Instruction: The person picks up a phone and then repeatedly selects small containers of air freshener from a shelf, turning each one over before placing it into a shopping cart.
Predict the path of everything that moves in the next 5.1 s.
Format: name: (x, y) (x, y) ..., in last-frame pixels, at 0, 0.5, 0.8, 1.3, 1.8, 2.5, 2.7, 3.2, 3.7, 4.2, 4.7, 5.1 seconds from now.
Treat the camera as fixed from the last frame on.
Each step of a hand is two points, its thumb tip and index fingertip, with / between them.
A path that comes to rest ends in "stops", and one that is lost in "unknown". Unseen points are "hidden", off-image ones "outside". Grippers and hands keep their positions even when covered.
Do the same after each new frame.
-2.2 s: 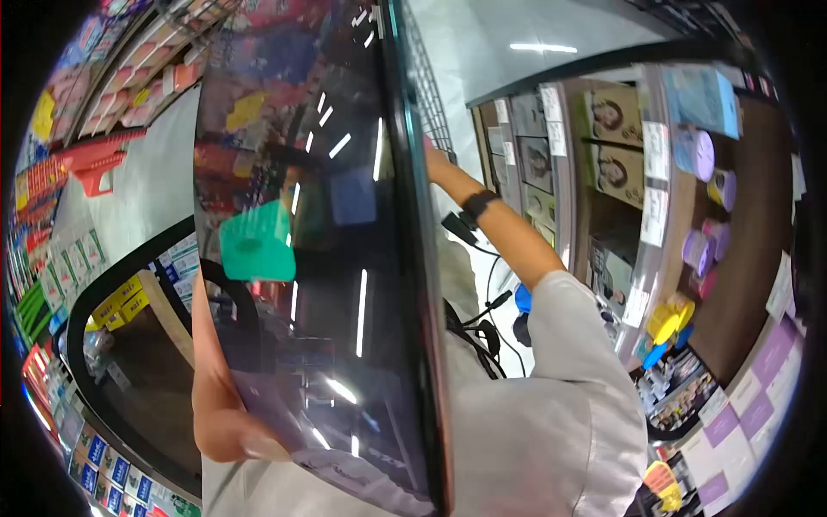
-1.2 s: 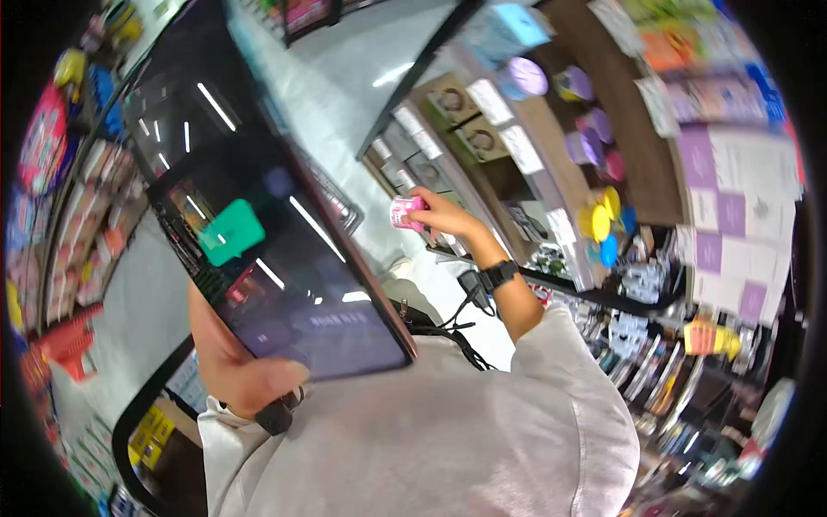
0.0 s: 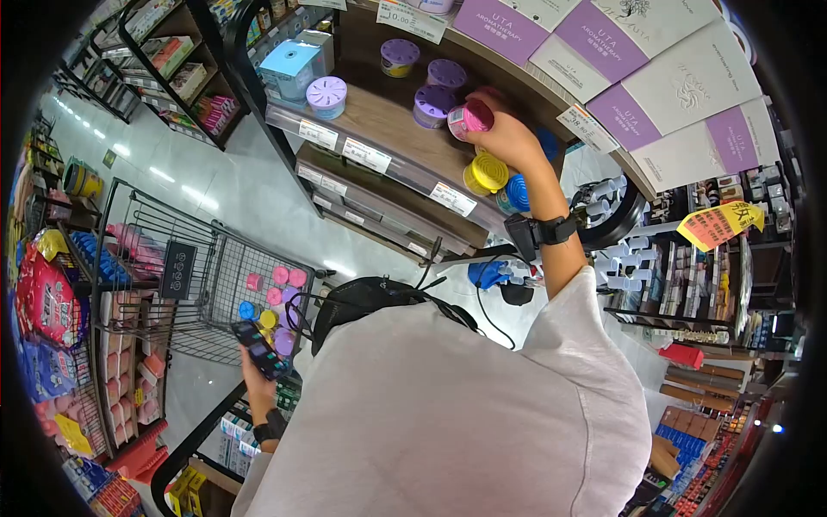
pink air freshener tub: (274, 296) (274, 296) (274, 296) (274, 296) (274, 296) (274, 296) (274, 296) (274, 296) (274, 296) (269, 296) (238, 299) (219, 247)
left hand: (239, 344)/(259, 336) (282, 375)/(295, 380) (287, 378)/(299, 384) (301, 381)/(310, 388) (306, 370)/(312, 375) (318, 370)/(320, 372) (320, 373)/(321, 373) (312, 387)/(312, 385) (270, 360)/(271, 365) (272, 299)/(272, 301) (248, 297)/(242, 292) (184, 237)/(232, 255)
right hand: (465, 132)/(471, 98) (467, 132)/(475, 96) (469, 130)/(475, 95) (463, 137)/(468, 99) (460, 141)/(471, 105) (468, 129)/(478, 97) (480, 104)/(492, 81) (478, 108)/(484, 89) (268, 238)/(262, 237) (267, 299)/(269, 290) (238, 294)/(230, 293) (207, 259)/(212, 232)

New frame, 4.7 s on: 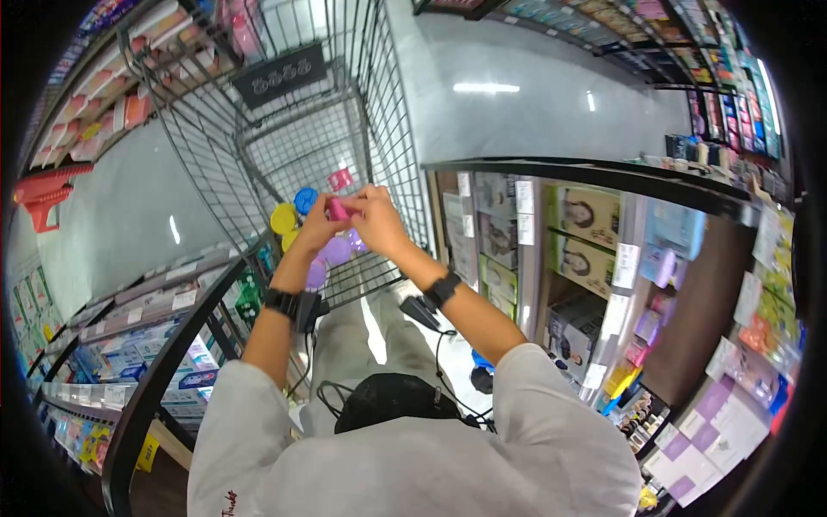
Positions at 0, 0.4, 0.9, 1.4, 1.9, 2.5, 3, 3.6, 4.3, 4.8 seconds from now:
pink air freshener tub: (339, 209) (548, 308) (641, 386) (631, 370) (630, 366) stops
pink air freshener tub: (341, 180) (341, 180) (341, 180) (341, 180) (341, 180) (342, 179) (342, 178) (357, 152) (654, 310) (656, 377)
left hand: (352, 221)/(341, 199) (562, 261)/(544, 330) (634, 405)/(659, 388) (625, 385)/(649, 378) (628, 380)/(648, 371) (425, 197)/(426, 202) (335, 178)/(324, 164) (348, 179)/(352, 146) (659, 406)/(708, 388) (656, 399)/(669, 375)
right hand: (357, 218)/(345, 202) (561, 346)/(576, 300) (624, 405)/(658, 390) (632, 388)/(644, 378) (639, 381)/(645, 376) (464, 275)/(453, 261) (341, 196)/(354, 177) (374, 175)/(365, 162) (693, 305)/(671, 272) (661, 382)/(650, 368)

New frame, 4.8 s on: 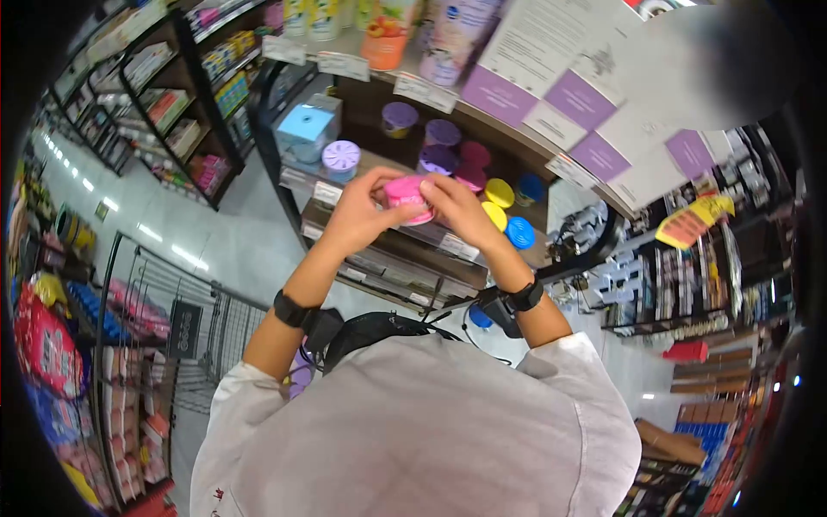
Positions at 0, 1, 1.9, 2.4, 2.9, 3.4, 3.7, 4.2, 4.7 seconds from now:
pink air freshener tub: (408, 199) (478, 149) stops
pink air freshener tub: (290, 332) (290, 332) (290, 332) (290, 335) (240, 317) (391, 207) (478, 172) stops
left hand: (418, 210)/(408, 182) (480, 160)/(484, 128) (246, 332)/(250, 332) (286, 338)/(288, 334) (214, 312)/(232, 308) (399, 230)/(375, 190) (481, 190)/(478, 149) (469, 191)/(460, 149) (238, 308)/(246, 312)
right hand: (416, 193)/(416, 198) (491, 145)/(498, 141) (269, 350)/(269, 340) (288, 340)/(290, 325) (239, 324)/(220, 297) (408, 237)/(413, 204) (476, 193)/(503, 161) (488, 175)/(503, 165) (264, 321)/(258, 317)

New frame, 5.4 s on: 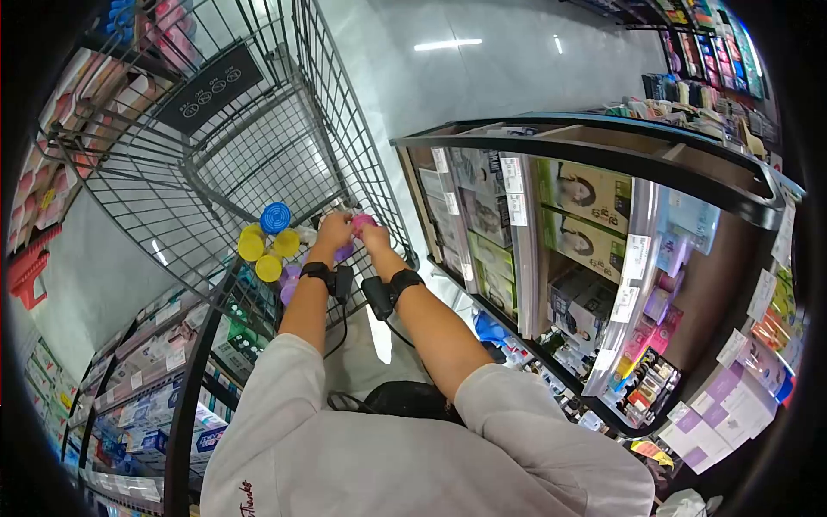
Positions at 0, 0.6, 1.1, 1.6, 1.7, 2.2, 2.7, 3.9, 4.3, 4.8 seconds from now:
pink air freshener tub: (362, 225) (337, 213) (554, 336) (655, 364) (656, 365) (650, 355) stops
purple air freshener tub: (339, 247) (339, 247) (339, 247) (339, 247) (339, 247) (339, 247) (339, 247) (513, 319) (652, 410) (673, 363)
left hand: (355, 226)/(353, 218) (331, 198)/(334, 205) (590, 333)/(550, 351) (646, 386)/(666, 362) (651, 385)/(676, 367) (657, 374)/(673, 355) (329, 215)/(324, 215) (487, 344)/(492, 279) (664, 408)/(631, 400) (652, 373)/(680, 345)
right hand: (358, 225)/(360, 229) (344, 225)/(352, 199) (595, 319)/(570, 321) (646, 388)/(668, 373) (645, 384)/(666, 375) (641, 391)/(653, 390) (421, 300)/(410, 289) (525, 347)/(540, 253) (661, 418)/(647, 385) (656, 378)/(689, 357)

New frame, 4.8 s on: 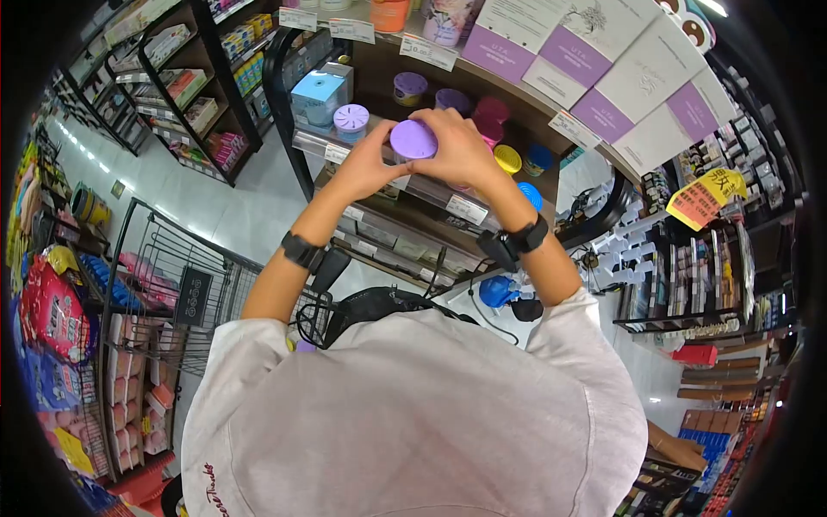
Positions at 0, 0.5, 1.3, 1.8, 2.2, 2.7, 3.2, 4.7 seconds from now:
purple air freshener tub: (413, 141) (431, 143) (430, 151) stops
purple air freshener tub: (291, 342) (291, 342) (291, 342) (291, 342) (291, 342) (311, 346) (296, 340) (440, 125)
left hand: (415, 169)/(404, 129) (428, 169)/(423, 136) (427, 173)/(419, 137) (352, 163)/(362, 152) (217, 277)/(226, 279) (308, 342)/(307, 345) (290, 337)/(291, 334) (428, 138)/(429, 112)
right hand: (415, 167)/(416, 119) (434, 165)/(438, 128) (446, 103)/(442, 90) (360, 124)/(369, 113) (250, 302)/(248, 300) (308, 345)/(308, 340) (294, 335)/(300, 329) (454, 111)/(453, 106)

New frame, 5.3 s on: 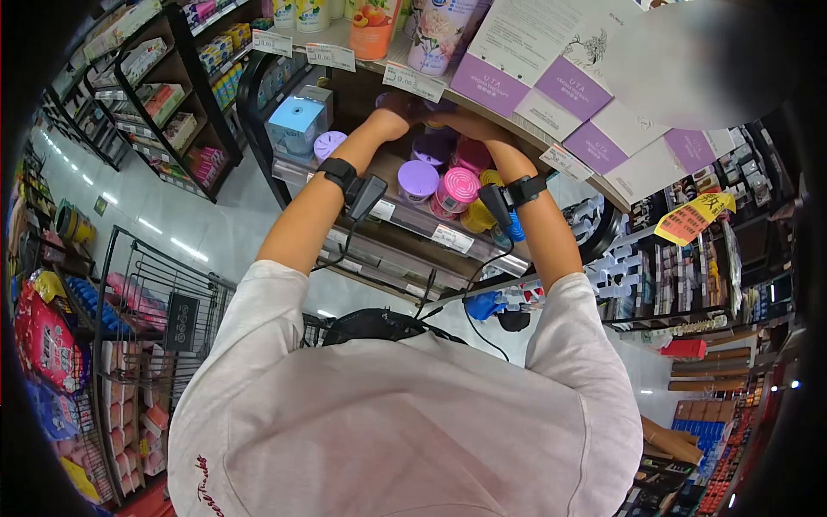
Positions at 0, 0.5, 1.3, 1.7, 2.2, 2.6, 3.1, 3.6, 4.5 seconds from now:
purple air freshener tub: (425, 115) (430, 125) (446, 117) stops
yellow air freshener tub: (276, 368) (276, 368) (276, 368) (277, 368) (264, 371) (236, 321) (370, 245) (529, 202) hidden
left hand: (432, 116)/(421, 92) (441, 127)/(432, 120) (245, 355)/(244, 356) (269, 385)/(263, 388) (261, 377)/(253, 372) (234, 337)/(229, 322) (343, 220)/(360, 251) (518, 217)/(527, 191) (499, 167)/(507, 152)
right hand: (427, 109)/(429, 102) (441, 104)/(442, 97) (256, 357)/(256, 353) (280, 383)/(283, 377) (268, 366)/(270, 365) (228, 305)/(221, 299) (392, 237)/(382, 245) (515, 216)/(540, 191) (496, 151)/(511, 131)

